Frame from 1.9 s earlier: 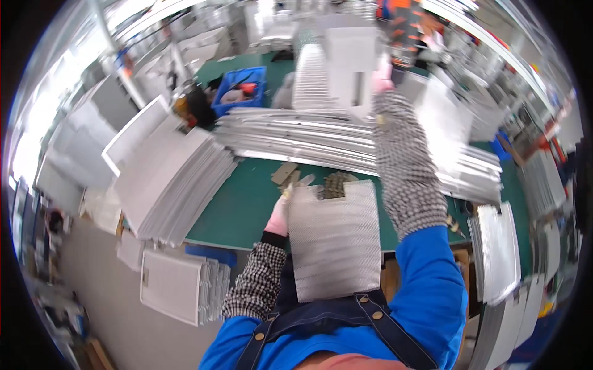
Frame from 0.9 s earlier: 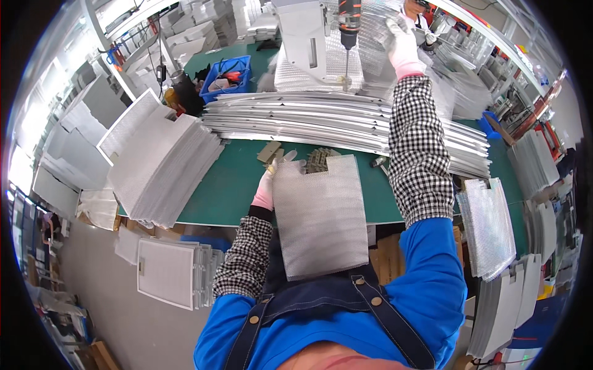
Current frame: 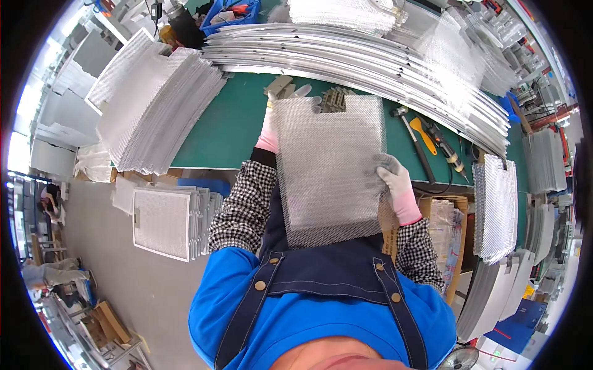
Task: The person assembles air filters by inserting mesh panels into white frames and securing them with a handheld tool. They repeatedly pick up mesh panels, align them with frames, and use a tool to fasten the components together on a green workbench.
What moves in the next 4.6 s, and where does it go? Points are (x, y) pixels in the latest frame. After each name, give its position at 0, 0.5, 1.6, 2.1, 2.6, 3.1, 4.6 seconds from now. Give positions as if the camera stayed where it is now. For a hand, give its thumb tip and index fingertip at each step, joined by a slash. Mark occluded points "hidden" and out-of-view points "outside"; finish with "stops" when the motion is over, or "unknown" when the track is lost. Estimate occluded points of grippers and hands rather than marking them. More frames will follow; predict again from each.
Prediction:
notched metal mesh panel: (330, 168) (331, 166) (330, 162) (332, 167) (326, 160) (325, 161) (298, 137)
thin translucent mesh sheet: (332, 174) (334, 173) (409, 118) (334, 173) hidden hidden hidden
shiny expanded metal mesh sheet: (500, 207) (500, 207) (500, 207) (500, 207) (500, 207) (553, 200) (306, 138)
left hand: (269, 89)/(308, 90) (267, 90)/(308, 92) (266, 90)/(303, 92) (262, 91)/(302, 88) (260, 91)/(291, 86) (263, 92)/(295, 90) (186, 65)/(231, 43)
right hand: (379, 169)/(375, 155) (380, 170)/(378, 159) (439, 161)/(441, 145) (379, 189)/(377, 171) (467, 179)/(478, 172) (541, 225)/(547, 225) (350, 171)/(356, 134)

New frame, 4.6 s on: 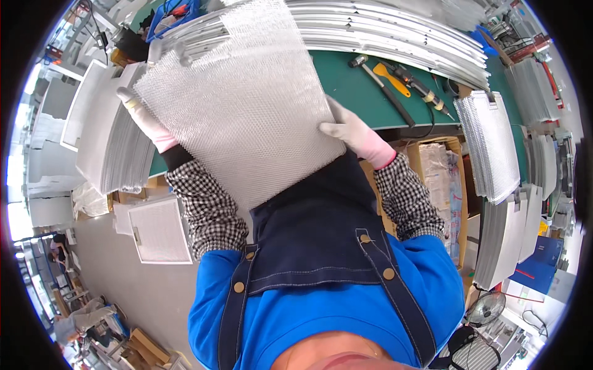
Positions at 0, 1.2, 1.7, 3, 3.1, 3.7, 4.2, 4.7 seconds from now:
notched metal mesh panel: (246, 113) (256, 84) (261, 111) (304, 147) (304, 150) (307, 151) (309, 158) (303, 150)
shiny expanded metal mesh sheet: (246, 111) (256, 84) (260, 112) hidden hidden hidden hidden hidden
grey plastic latch: hidden hidden hidden (330, 40) (299, 73) (299, 92) (299, 95) (296, 99)
left hand: (119, 85)/(158, 48) (135, 79)/(152, 56) (152, 78)/(168, 57) (231, 106)/(271, 87) (228, 108)/(273, 87) (256, 106)/(242, 73) (284, 113)/(271, 100) (266, 100)/(270, 87)
right hand: (313, 132)/(312, 93) (333, 110)/(324, 87) (326, 128)/(319, 114) (335, 45)/(333, 42) (313, 70)/(308, 67) (312, 84)/(304, 77) (314, 88)/(305, 83) (325, 94)/(314, 85)

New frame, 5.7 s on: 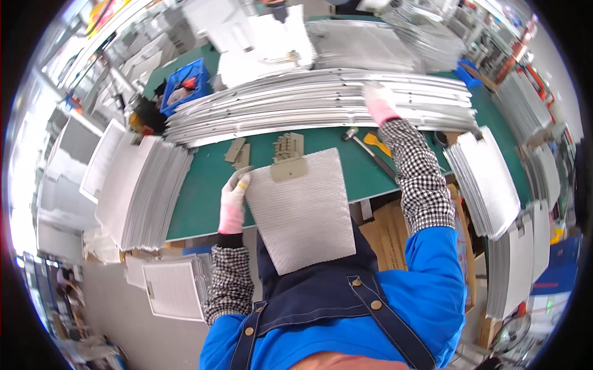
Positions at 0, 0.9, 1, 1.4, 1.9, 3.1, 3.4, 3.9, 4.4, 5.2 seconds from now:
grey plastic latch: (289, 169) (297, 165) (296, 166) (301, 163) stops
clear plastic wrap band: hidden hidden hidden hidden (469, 102) (498, 87) (465, 59) (436, 51) (391, 70) (326, 140)
clear plastic wrap scrap: hidden hidden hidden hidden hidden (176, 104) (167, 92) (160, 90) (200, 112) (305, 172)
left hand: (248, 176)/(252, 169) (262, 171)/(260, 160) (259, 172)/(257, 163) (192, 123)/(184, 116) (186, 118)/(180, 116) (169, 109)/(168, 104) (159, 90)/(159, 94) (140, 76)/(140, 81) (94, 65)/(105, 60) (291, 177)/(291, 152)
right hand: (366, 88)/(366, 90) (381, 102)/(377, 97) (378, 100)/(374, 93) (387, 117)/(382, 99) (470, 103)/(473, 103) (507, 84)/(506, 79) (489, 64)/(486, 58) (468, 65)/(461, 51) (413, 64)/(409, 60) (319, 145)/(316, 128)

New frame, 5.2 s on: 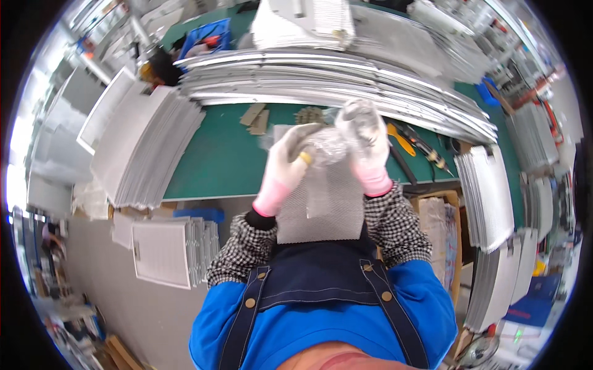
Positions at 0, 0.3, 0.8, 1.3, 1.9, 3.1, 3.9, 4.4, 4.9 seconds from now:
notched metal mesh panel: (320, 194) (320, 194) (320, 194) (320, 194) (320, 194) (309, 191) (322, 181) (315, 192) (313, 187)
clear plastic wrap band: (357, 118) (281, 116) (287, 116) (344, 156) hidden hidden hidden hidden hidden
clear plastic wrap scrap: (320, 148) (250, 122) (264, 118) (312, 148) (224, 106) hidden (264, 143) hidden hidden
left hand: (312, 150)/(315, 125) (233, 125)/(239, 110) (241, 141)/(282, 104) (307, 132)/(361, 139) (231, 104)/(237, 96) (261, 128)/(262, 125) (286, 218)/(278, 208) (259, 218)/(252, 210) (264, 141)/(264, 139)
right hand: (350, 123)/(349, 105) (283, 111)/(288, 100) (272, 119)/(289, 103) (332, 189)/(339, 167) (454, 261)/(449, 262) (435, 220)/(438, 210) (359, 214)/(366, 202) (382, 207)/(380, 201) (418, 96)/(417, 89)

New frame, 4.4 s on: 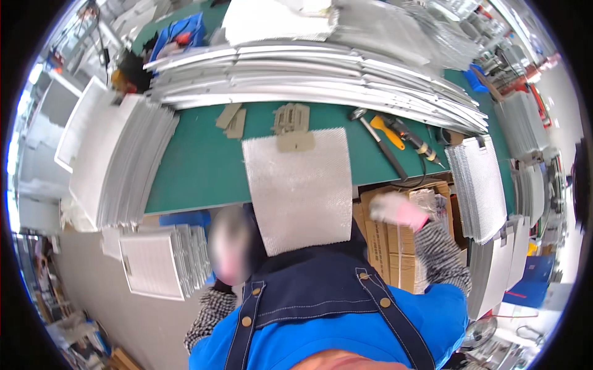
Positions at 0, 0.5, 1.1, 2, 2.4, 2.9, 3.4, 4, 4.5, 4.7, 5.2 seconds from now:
notched metal mesh panel: (301, 192) (298, 188) (315, 198) (299, 197) (294, 187) (296, 188) (294, 190) (314, 194) (306, 200) stops
grey plastic latch: (296, 142) (293, 140) (322, 159) (286, 144) (271, 139) (272, 136) (270, 134) (286, 160) (307, 157) (314, 160) (311, 166)
long aluminium frame strip: hidden (351, 58) (259, 122) (252, 133) (303, 124) (318, 123) (304, 115) (316, 128) (250, 96) (256, 124) (262, 167)
clear plastic wrap scrap: hidden hidden (259, 151) (269, 133) (384, 171) hidden hidden hidden hidden hidden hidden
left hand: (244, 224)/(236, 216) (243, 144)/(243, 140) (253, 160)/(264, 155) (249, 150)/(241, 132) (235, 153)/(234, 135) (229, 146)/(223, 133) (220, 145)/(212, 132) (222, 170)/(230, 159) (243, 171)/(249, 158) (249, 171)/(256, 163) (246, 183)/(244, 175)
right hand: (372, 205)/(370, 199) (408, 87)/(407, 79) (411, 134)/(408, 124) (265, 140)/(272, 134) (408, 187)/(407, 169) (454, 244)/(456, 243) (459, 236)/(461, 237) (418, 177)/(424, 170) (349, 102)/(346, 91) (347, 116)/(345, 102) (311, 161)/(305, 147)

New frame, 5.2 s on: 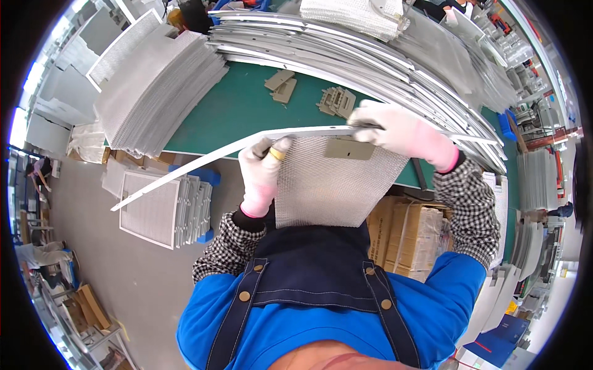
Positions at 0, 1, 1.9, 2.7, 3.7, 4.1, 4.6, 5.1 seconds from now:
notched metal mesh panel: (334, 182) (337, 190) (329, 189) (316, 176) (370, 141) (433, 142) (448, 148) (461, 150)
grey plastic latch: (349, 149) (350, 164) (331, 151) (313, 145) (399, 90) (476, 108) (492, 127) (507, 123)
long aluminium frame strip: (310, 131) (322, 143) (329, 143) (327, 130) (410, 82) (487, 108) (502, 127) (517, 121)
left hand: (291, 140)/(289, 134) (292, 150)/(282, 133) (299, 151)/(298, 136) (287, 136)/(276, 127) (322, 118)/(323, 114) (375, 93)/(367, 89) (385, 106)/(383, 100) (383, 108)/(378, 96)
right hand: (359, 139)/(354, 126) (406, 166)/(408, 164) (388, 160)/(392, 149) (359, 201)/(361, 187) (401, 172)/(399, 168) (457, 189)/(453, 179) (461, 192)/(458, 187) (473, 197)/(470, 188)

